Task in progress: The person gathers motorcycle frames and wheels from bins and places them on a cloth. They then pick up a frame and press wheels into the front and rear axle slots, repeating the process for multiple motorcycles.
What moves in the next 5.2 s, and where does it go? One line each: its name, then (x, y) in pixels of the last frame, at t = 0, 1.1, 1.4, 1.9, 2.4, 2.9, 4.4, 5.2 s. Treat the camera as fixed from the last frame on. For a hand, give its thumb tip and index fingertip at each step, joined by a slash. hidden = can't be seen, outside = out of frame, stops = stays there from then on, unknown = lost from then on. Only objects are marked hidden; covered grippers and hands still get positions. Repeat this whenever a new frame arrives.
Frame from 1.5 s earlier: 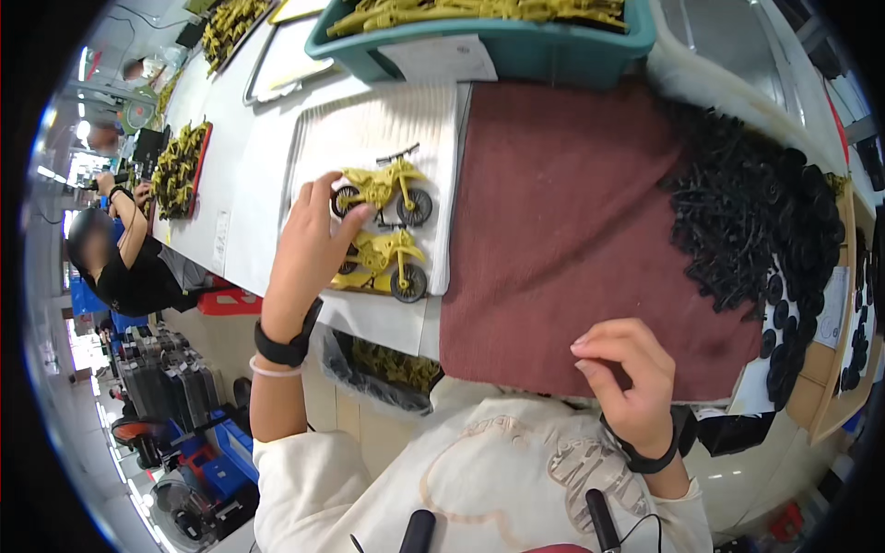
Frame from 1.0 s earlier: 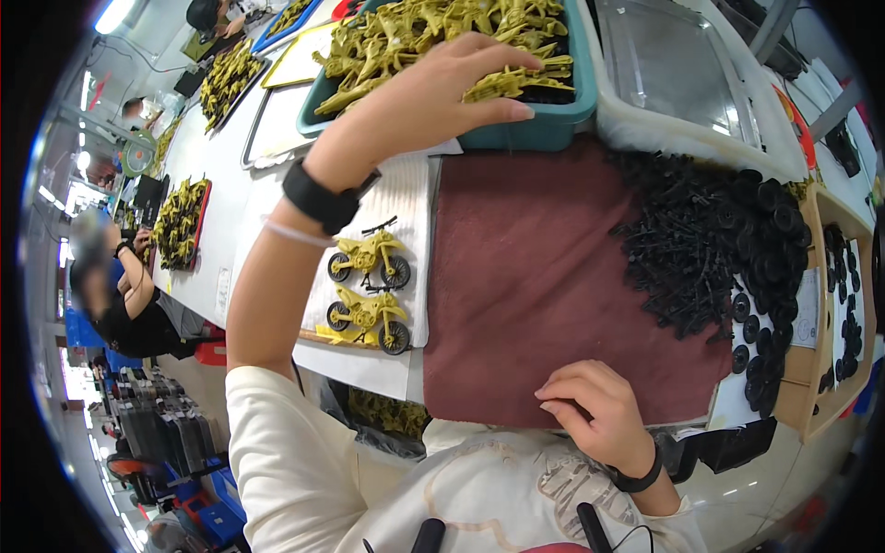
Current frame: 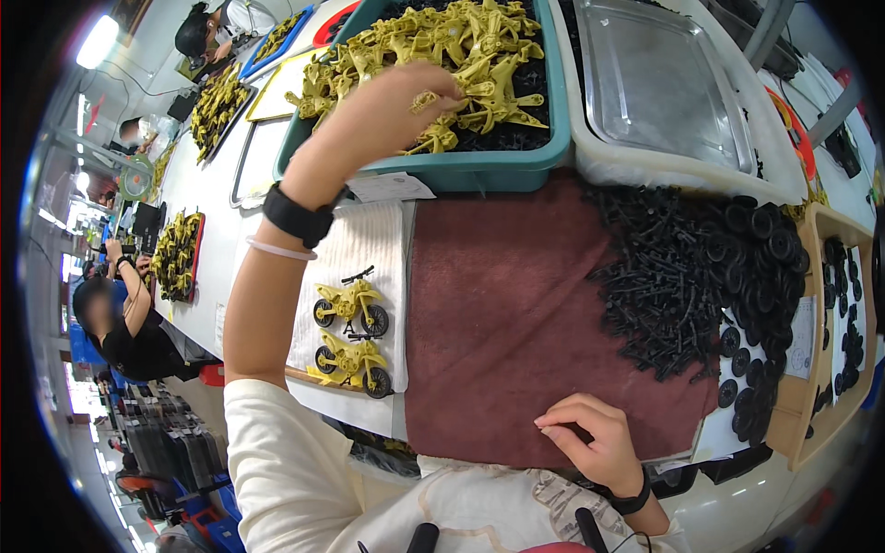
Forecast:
left hand: (453, 103)/(454, 95) (465, 142)/(448, 114) (485, 143)/(454, 97) (495, 151)/(450, 103) (494, 147)/(447, 102) (506, 65)/(478, 79) (506, 128)/(446, 101) (504, 141)/(472, 120)

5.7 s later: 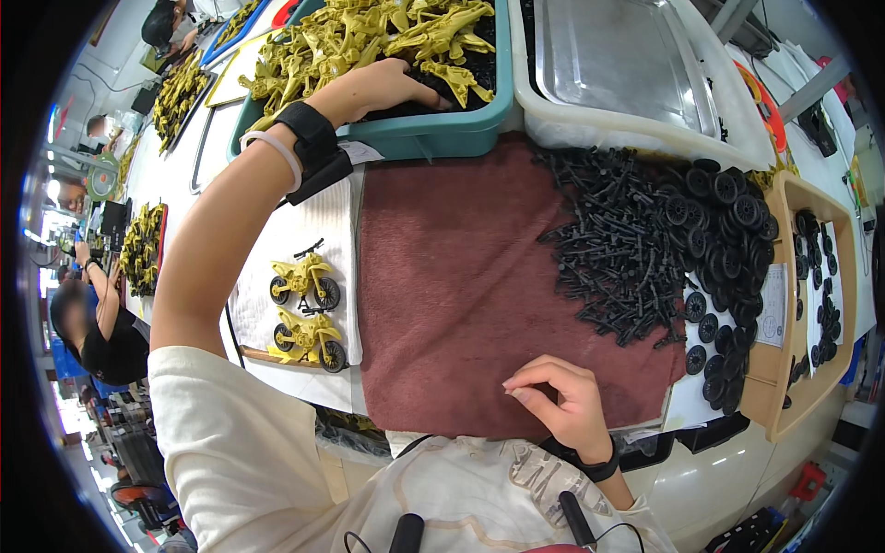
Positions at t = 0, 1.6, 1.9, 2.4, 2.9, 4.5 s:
handful of small black plastic parts: hidden hidden hidden (390, 72) (383, 68) (461, 209)
left hand: (441, 104)/(415, 89) (438, 96)/(409, 86) (429, 77)/(406, 56) (419, 49)/(398, 48) (440, 34)/(419, 40) (473, 217)/(484, 187)

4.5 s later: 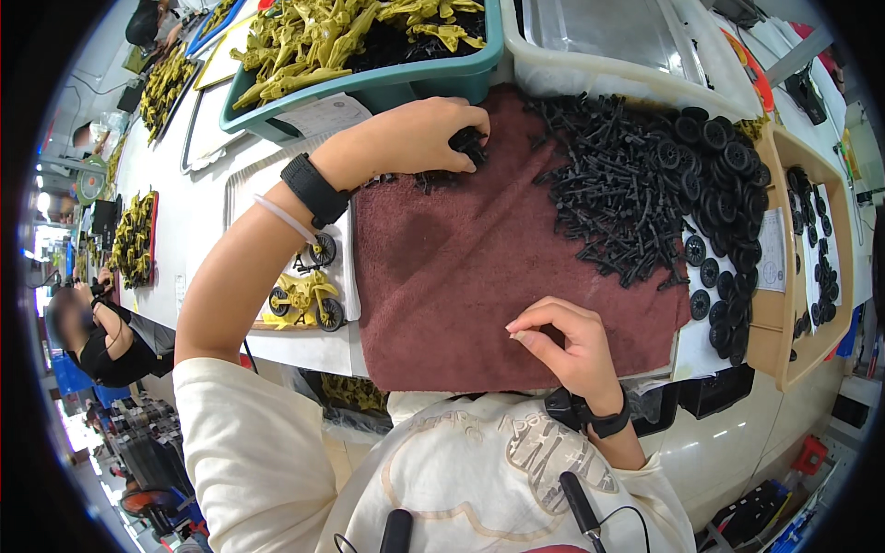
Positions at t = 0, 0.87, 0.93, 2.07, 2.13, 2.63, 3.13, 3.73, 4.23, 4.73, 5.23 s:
handful of small black plastic parts: (456, 149) (439, 159) stops
yellow motorcycle frame: (449, 35) (449, 35) (449, 35) (449, 35) (449, 35) (457, 12) outside hidden hidden hidden hidden
left hand: (467, 166)/(477, 138) (493, 120)/(504, 116) (519, 126)/(524, 119) (461, 76)/(460, 70) (430, 14)/(426, 11) (447, 33)/(454, 23) outside outside (469, 67)/(468, 23) (465, 70)/(470, 21) (462, 77)/(466, 36)

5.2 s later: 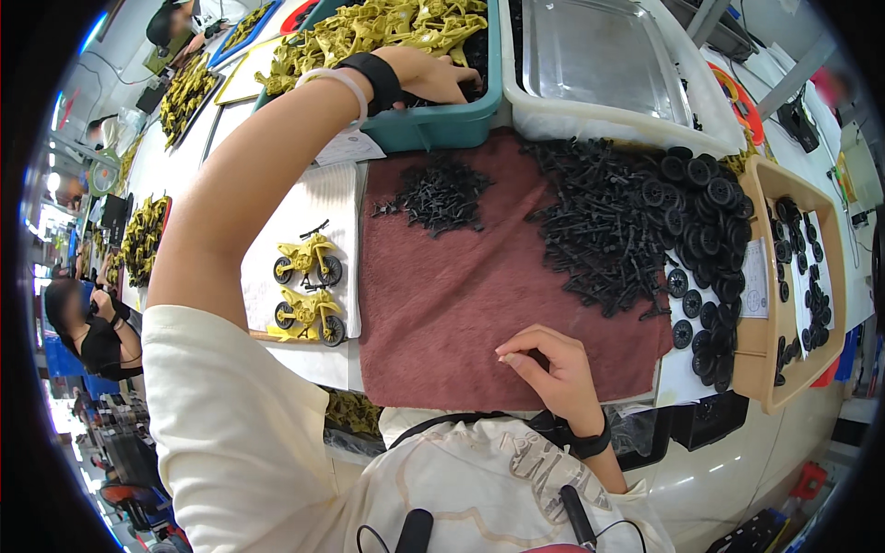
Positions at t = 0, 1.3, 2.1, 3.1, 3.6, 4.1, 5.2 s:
handful of small black plastic parts: hidden hidden hidden (427, 77) (424, 57) (411, 30) (460, 181)
left hand: (466, 119)/(473, 79) (449, 122)/(450, 84) (446, 119)/(448, 83) (426, 100)/(438, 65) (436, 80)/(440, 43) (440, 46)/(412, 2) (460, 206)/(475, 160)

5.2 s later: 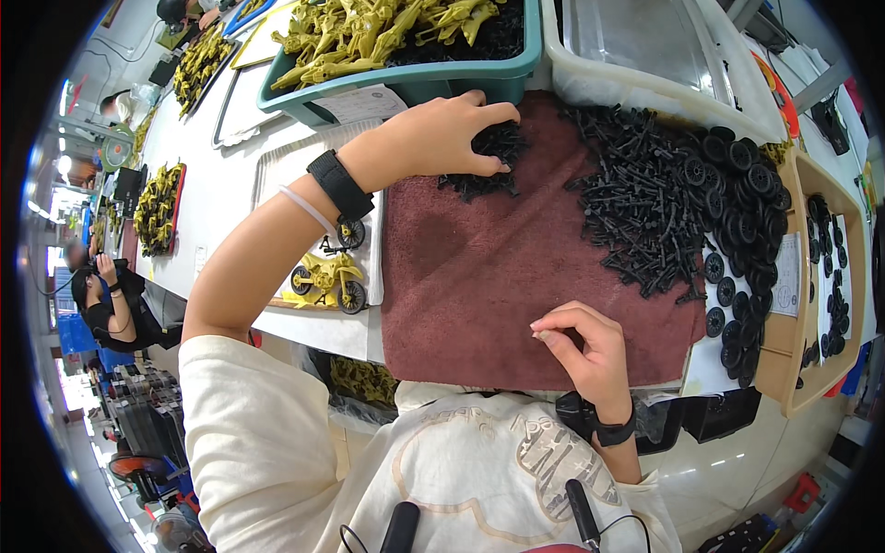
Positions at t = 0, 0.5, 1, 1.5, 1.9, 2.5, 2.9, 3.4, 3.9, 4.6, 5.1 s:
handful of small black plastic parts: (495, 142) (489, 163) (481, 147) (478, 159) hidden hidden hidden hidden hidden hidden hidden
left hand: (494, 169)/(510, 121) (471, 195)/(510, 153) (463, 166)/(495, 132) (452, 150)/(469, 128) (463, 172)/(471, 168) (447, 66)/(435, 48) (453, 65)/(421, 70) (431, 67)/(419, 43) (431, 68)/(420, 47) (458, 63)/(443, 42) (469, 57)/(455, 43)

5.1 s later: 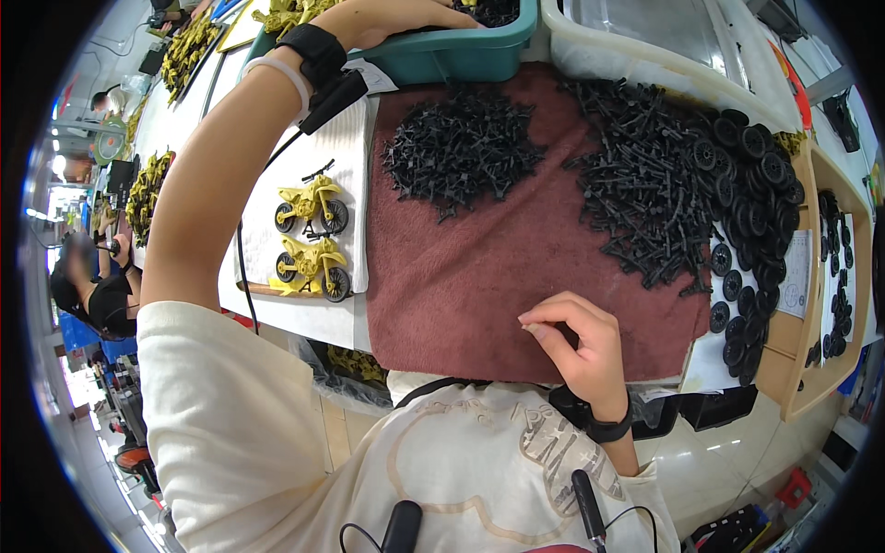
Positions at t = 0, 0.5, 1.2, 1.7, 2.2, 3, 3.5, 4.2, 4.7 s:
handful of small black plastic parts: hidden hidden (437, 16) (414, 8) outside (387, 4) (460, 66) (462, 113) (466, 126)
left hand: (458, 27)/(444, 13) (478, 38)/(455, 12) (467, 7)/outside outside outside outside (488, 69)/(496, 25) (466, 135)/(474, 85) (467, 141)/(485, 103)

